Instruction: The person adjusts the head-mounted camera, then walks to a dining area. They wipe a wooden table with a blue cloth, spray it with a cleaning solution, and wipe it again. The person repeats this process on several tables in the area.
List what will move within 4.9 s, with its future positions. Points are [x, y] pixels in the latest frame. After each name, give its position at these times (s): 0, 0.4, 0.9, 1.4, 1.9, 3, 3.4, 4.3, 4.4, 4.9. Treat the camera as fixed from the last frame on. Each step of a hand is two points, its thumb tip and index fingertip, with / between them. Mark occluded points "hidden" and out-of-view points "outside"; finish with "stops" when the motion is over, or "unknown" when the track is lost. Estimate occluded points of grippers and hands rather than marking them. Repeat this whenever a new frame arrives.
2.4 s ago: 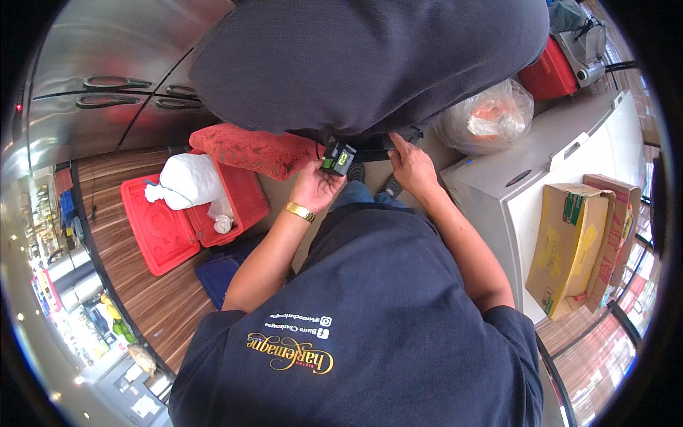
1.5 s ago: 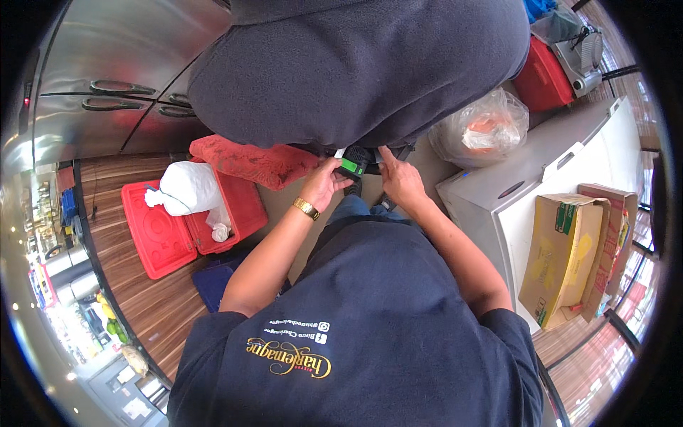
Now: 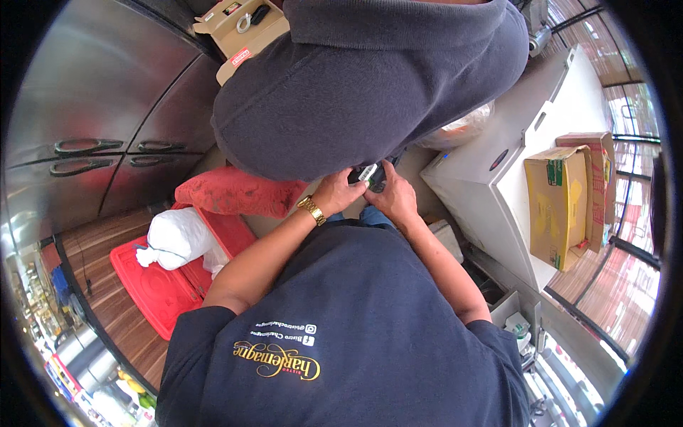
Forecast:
small black and green device: [368, 175] [364, 174] [358, 174] [357, 179] [362, 179] [359, 166] [353, 175] [346, 196] [344, 198] [359, 186]
left hand: [366, 183]/[354, 170] [365, 184]/[357, 159] [334, 188]/[333, 182] [336, 194]/[340, 187] [353, 171]/[344, 168] [346, 165]/[352, 165] [335, 171]/[340, 172] [328, 190]/[334, 186] [326, 192]/[332, 184] [345, 182]/[349, 181]
right hand: [365, 191]/[385, 162] [363, 187]/[383, 162] [355, 184]/[371, 154] [352, 186]/[372, 156] [355, 188]/[374, 158] [378, 161]/[375, 153] [389, 174]/[386, 168] [386, 181]/[383, 176] [388, 178]/[382, 168] [390, 162]/[386, 153]

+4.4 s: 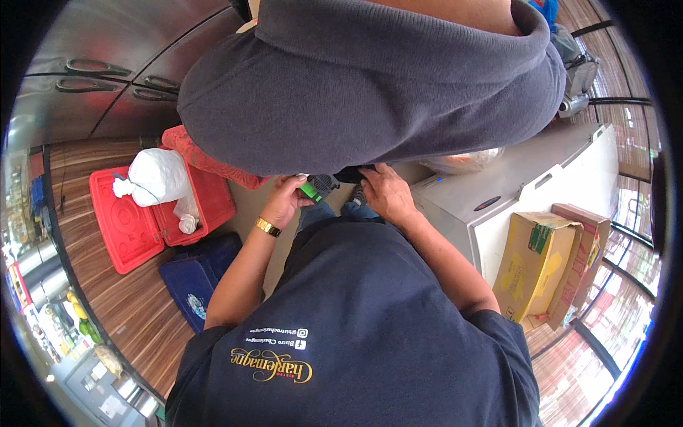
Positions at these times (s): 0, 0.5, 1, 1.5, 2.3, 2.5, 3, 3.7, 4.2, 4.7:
small black and green device: [316, 189] [333, 182] [350, 173] [350, 163] [350, 181] [355, 184] [353, 186] [337, 177] [349, 172] [346, 173]
left hand: [300, 177]/[309, 171] [321, 173]/[326, 174] [349, 164]/[344, 160] [332, 181]/[332, 180] [330, 193]/[336, 186] [336, 189]/[341, 178] [332, 190]/[340, 177] [333, 185]/[335, 164] [336, 180]/[333, 164] [338, 181]/[325, 168]
right hand: [365, 183]/[363, 171] [373, 168]/[373, 158] [348, 184]/[361, 153] [354, 180]/[364, 149] [357, 188]/[364, 172] [364, 191]/[364, 169] [361, 183]/[362, 165] [357, 164]/[351, 154] [384, 180]/[385, 185] [370, 178]/[367, 187]

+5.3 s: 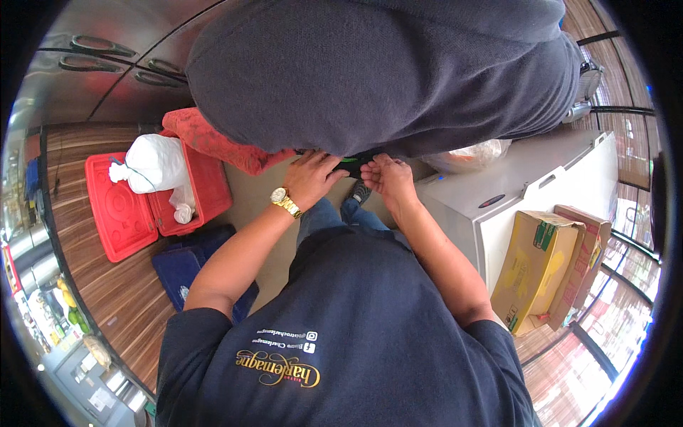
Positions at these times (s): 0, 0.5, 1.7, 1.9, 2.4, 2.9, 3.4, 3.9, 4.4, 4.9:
left hand: [342, 172]/[339, 157] [339, 166]/[338, 158] [366, 172]/[363, 176] [365, 175]/[362, 178] [329, 164]/[328, 162] [334, 162]/[332, 158] [322, 146]/[320, 144] [285, 152]/[286, 147] [259, 167]/[260, 142] [256, 172]/[269, 152]
right hand: [376, 155]/[371, 162] [410, 148]/[414, 144] [359, 183]/[360, 187] [367, 183]/[366, 190] [384, 158]/[384, 163] [355, 170]/[358, 157] [337, 156]/[337, 147] [336, 206]/[346, 197] [311, 233]/[317, 225] outside

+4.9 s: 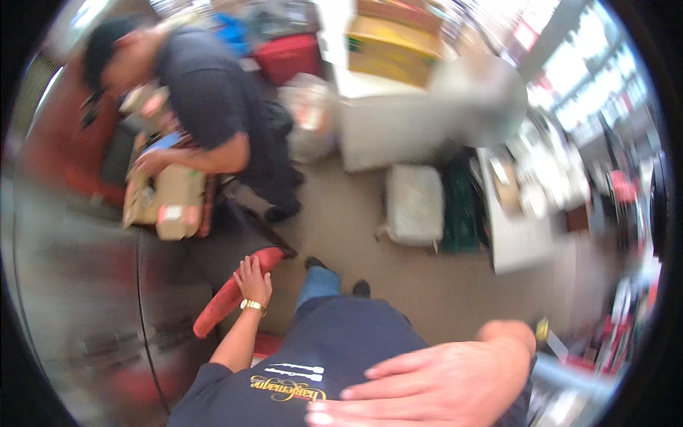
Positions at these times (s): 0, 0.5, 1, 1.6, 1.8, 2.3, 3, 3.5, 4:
left hand: [272, 274]/[258, 256] [334, 268]/[333, 257] [440, 271]/[439, 263] [527, 287]/[525, 281] [559, 294]/[557, 289] [582, 268]/[581, 264] [617, 214]/[615, 210] [607, 185]/[604, 182] [594, 135]/[589, 132]
right hand: outside outside outside/[562, 407] [574, 344]/[571, 327] [575, 329]/[569, 321] [602, 297]/[597, 292] [606, 251]/[602, 253] [610, 205]/[607, 207] [598, 151]/[595, 153]

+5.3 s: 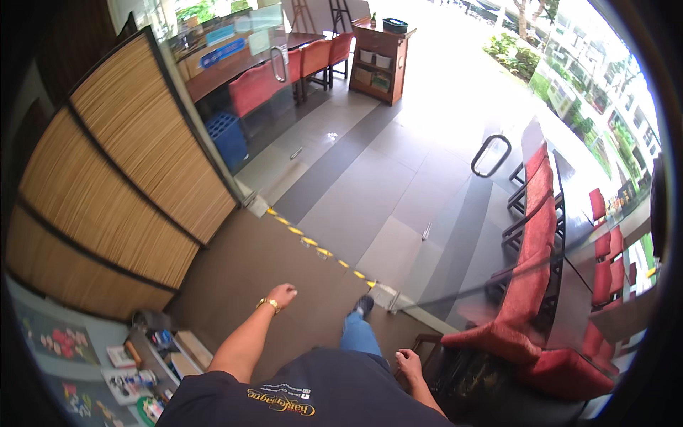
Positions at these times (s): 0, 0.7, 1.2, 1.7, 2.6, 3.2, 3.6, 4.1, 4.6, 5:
blue cleaning cloth: hidden hidden hidden [397, 19] hidden hidden hidden [293, 6] [256, 21] [222, 34]
left hand: [296, 297]/[293, 295] [295, 233]/[292, 237] [347, 94]/[345, 97] [322, 133]/[320, 138] [325, 89]/[323, 93] [310, 78]/[307, 83] [319, 76]/[317, 80] [300, 34]/[293, 35] [255, 50]/[252, 50] [230, 67]/[224, 66]
right hand: [399, 353]/[401, 350] [411, 158]/[413, 160] [417, 101]/[417, 103] [397, 36]/[398, 36] [428, 40]/[432, 42] [428, 38]/[429, 44] [396, 17]/[400, 17] [304, 26]/[300, 26] [264, 49]/[260, 50] [243, 63]/[240, 62]

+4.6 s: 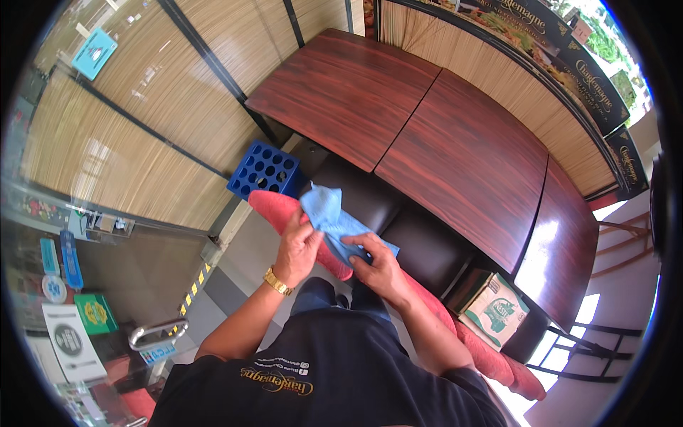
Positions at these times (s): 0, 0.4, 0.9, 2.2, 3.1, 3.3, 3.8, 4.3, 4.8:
blue cleaning cloth: [339, 224] [306, 50] [302, 54] [300, 61] [282, 100] [347, 88] [418, 78] [466, 99] [536, 161]
left hand: [324, 230]/[326, 217] [361, 135]/[364, 114] [307, 86]/[306, 77] [302, 68]/[296, 63] [288, 125]/[281, 119] [371, 151]/[368, 141] [363, 121]/[361, 109] [357, 120]/[355, 109] [359, 119]/[356, 107]
right hand: [352, 260]/[346, 242] [393, 164]/[401, 153] [384, 158]/[400, 147] [381, 162]/[398, 151] [395, 159]/[407, 150] [401, 155]/[410, 147] [402, 136]/[408, 125] [460, 97]/[465, 92] [530, 164]/[538, 164]

